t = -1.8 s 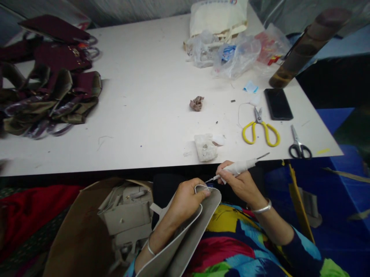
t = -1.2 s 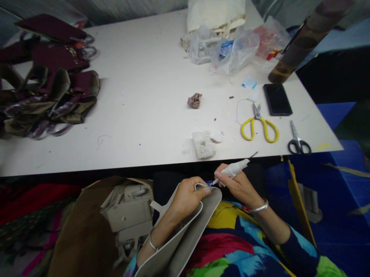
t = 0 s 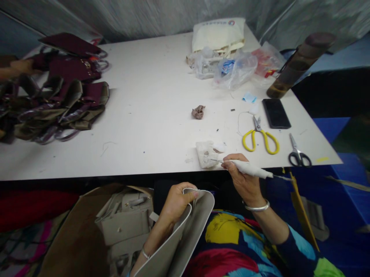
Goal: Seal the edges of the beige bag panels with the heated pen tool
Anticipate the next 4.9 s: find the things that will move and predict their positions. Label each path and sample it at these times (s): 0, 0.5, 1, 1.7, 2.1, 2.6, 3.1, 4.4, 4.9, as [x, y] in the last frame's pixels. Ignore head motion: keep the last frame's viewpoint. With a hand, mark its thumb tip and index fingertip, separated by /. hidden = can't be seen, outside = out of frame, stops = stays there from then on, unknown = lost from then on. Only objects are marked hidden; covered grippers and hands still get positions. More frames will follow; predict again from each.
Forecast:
white heated pen tool: [249, 168] [236, 164] [229, 173] [220, 180] [224, 217] [227, 210] [217, 209] [206, 216] [211, 216]
beige leather bag: [180, 237] [175, 241] [174, 245] [170, 250] [166, 251] [169, 258] [171, 258] [167, 238] [172, 233]
left hand: [199, 193]/[197, 192] [198, 195]/[195, 193] [197, 196]/[194, 194] [195, 196]/[192, 194] [193, 196]/[189, 193] [194, 197]/[190, 196] [197, 201]/[194, 198] unknown
right hand: [226, 161]/[225, 163] [215, 160]/[216, 161] [212, 175]/[212, 181] [201, 186]/[202, 188] [201, 210]/[198, 211] [207, 201]/[200, 194] [200, 201]/[200, 200] [194, 206]/[193, 206] [201, 207]/[199, 209]

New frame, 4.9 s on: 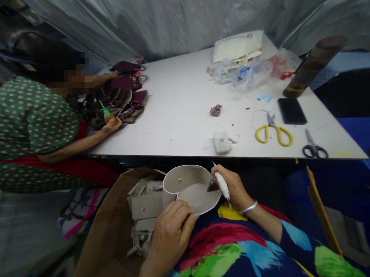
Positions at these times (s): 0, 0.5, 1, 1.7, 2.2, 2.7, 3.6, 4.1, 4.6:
white heated pen tool: [223, 185] [228, 187] [246, 194] [220, 201] [228, 198] [229, 196] [260, 154] [248, 150] [256, 149]
beige leather bag: [192, 189] [186, 185] [128, 239] [187, 227] [188, 227] [198, 226] [210, 199] [208, 195] [207, 198]
left hand: [194, 213]/[194, 218] [165, 207]/[168, 206] [70, 185]/[99, 207] [184, 168]/[178, 192] [187, 174]/[179, 192] [208, 195]/[208, 178] [212, 169]/[209, 171] stops
right hand: [215, 178]/[213, 179] [213, 176]/[216, 177] [221, 179]/[222, 178] [201, 194]/[204, 189] [204, 189]/[208, 186] [210, 186]/[213, 182] [238, 147]/[239, 147] [230, 145]/[231, 145] [233, 144]/[232, 147]

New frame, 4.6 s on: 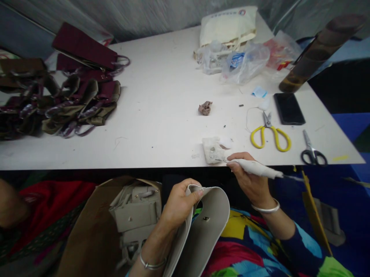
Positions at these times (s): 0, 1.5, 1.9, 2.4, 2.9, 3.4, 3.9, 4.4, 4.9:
white heated pen tool: [257, 168] [261, 178] [251, 166] [243, 164] [230, 172] [224, 172] [229, 200] [220, 202] [231, 218]
beige leather bag: [198, 232] [198, 233] [194, 233] [190, 232] [189, 236] [188, 238] [184, 241] [194, 249] [196, 271]
left hand: [204, 191]/[202, 191] [204, 193]/[200, 191] [198, 190]/[193, 189] [196, 188]/[191, 187] [196, 191]/[193, 191] [196, 192]/[193, 191] [193, 190]/[189, 189] [197, 195]/[192, 192] [207, 209]/[200, 207]
right hand: [228, 161]/[227, 162] [233, 167]/[230, 169] [228, 158]/[227, 159] [221, 159]/[222, 158] [208, 177]/[209, 182] [203, 178]/[204, 182] [202, 202]/[198, 197] [200, 195]/[199, 190] [203, 224]/[209, 209]

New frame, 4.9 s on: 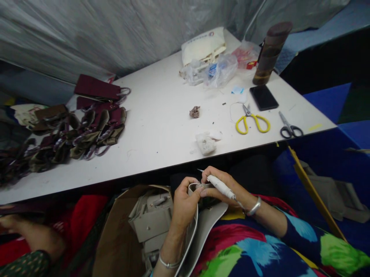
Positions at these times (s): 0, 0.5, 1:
white heated pen tool: [221, 187] [228, 206] [262, 224]
beige leather bag: [199, 229] [196, 248] [205, 255]
left hand: [204, 187]/[199, 187] [201, 194]/[200, 190] [189, 204]/[195, 198]
right hand: [199, 193]/[204, 184] [202, 207]/[210, 199] [223, 207]/[235, 207]

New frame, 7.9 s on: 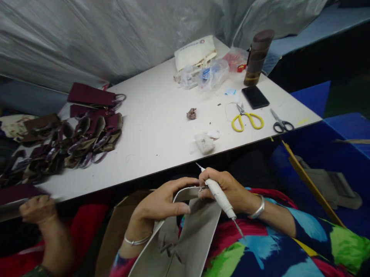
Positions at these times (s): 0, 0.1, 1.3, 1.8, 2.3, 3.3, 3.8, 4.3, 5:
white heated pen tool: [220, 198] [217, 193] [239, 143] [231, 141] [224, 143] [219, 149] [238, 142] [227, 142] [231, 140]
beige leather bag: [182, 239] [187, 232] [203, 194] [204, 192] [203, 194] [207, 198] [204, 196] [201, 197] [196, 202]
left hand: [195, 208]/[202, 184] [200, 197]/[202, 180] [204, 168]/[202, 172] [206, 169]/[205, 172] [205, 169]/[205, 170] [211, 172]/[212, 175] [205, 170]/[205, 172] [202, 170]/[202, 172] [200, 171]/[199, 172]
right hand: [199, 195]/[204, 189] [198, 188]/[202, 184] [220, 141]/[220, 142] [213, 142]/[214, 142] [208, 145]/[210, 144] [207, 153]/[213, 161] [219, 143]/[219, 146] [211, 141]/[212, 143] [214, 144]/[214, 149]

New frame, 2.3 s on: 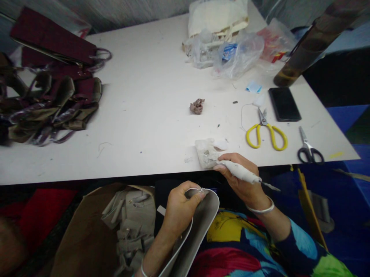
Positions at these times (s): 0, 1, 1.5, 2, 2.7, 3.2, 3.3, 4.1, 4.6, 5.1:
white heated pen tool: [240, 172] [230, 177] [262, 178] [245, 171] [252, 172] [231, 179] [228, 179] [258, 214] [230, 224] [222, 223]
beige leather bag: [194, 232] [198, 240] [194, 233] [191, 234] [183, 243] [186, 247] [186, 247] [189, 254] [192, 264] [191, 275]
left hand: [203, 193]/[201, 193] [210, 199]/[209, 202] [202, 193]/[200, 194] [198, 192]/[197, 193] [195, 194]/[193, 193] [199, 196]/[197, 196] [199, 197]/[197, 196] [201, 199]/[199, 199] [201, 202]/[200, 202] [200, 212]/[202, 211]
right hand: [215, 168]/[218, 165] [212, 180]/[218, 190] [232, 169]/[229, 170] [222, 164]/[222, 165] [225, 170]/[222, 173] [208, 185]/[209, 188] [205, 186]/[207, 188] [226, 212]/[219, 209] [206, 212]/[207, 208] [199, 220]/[207, 211]

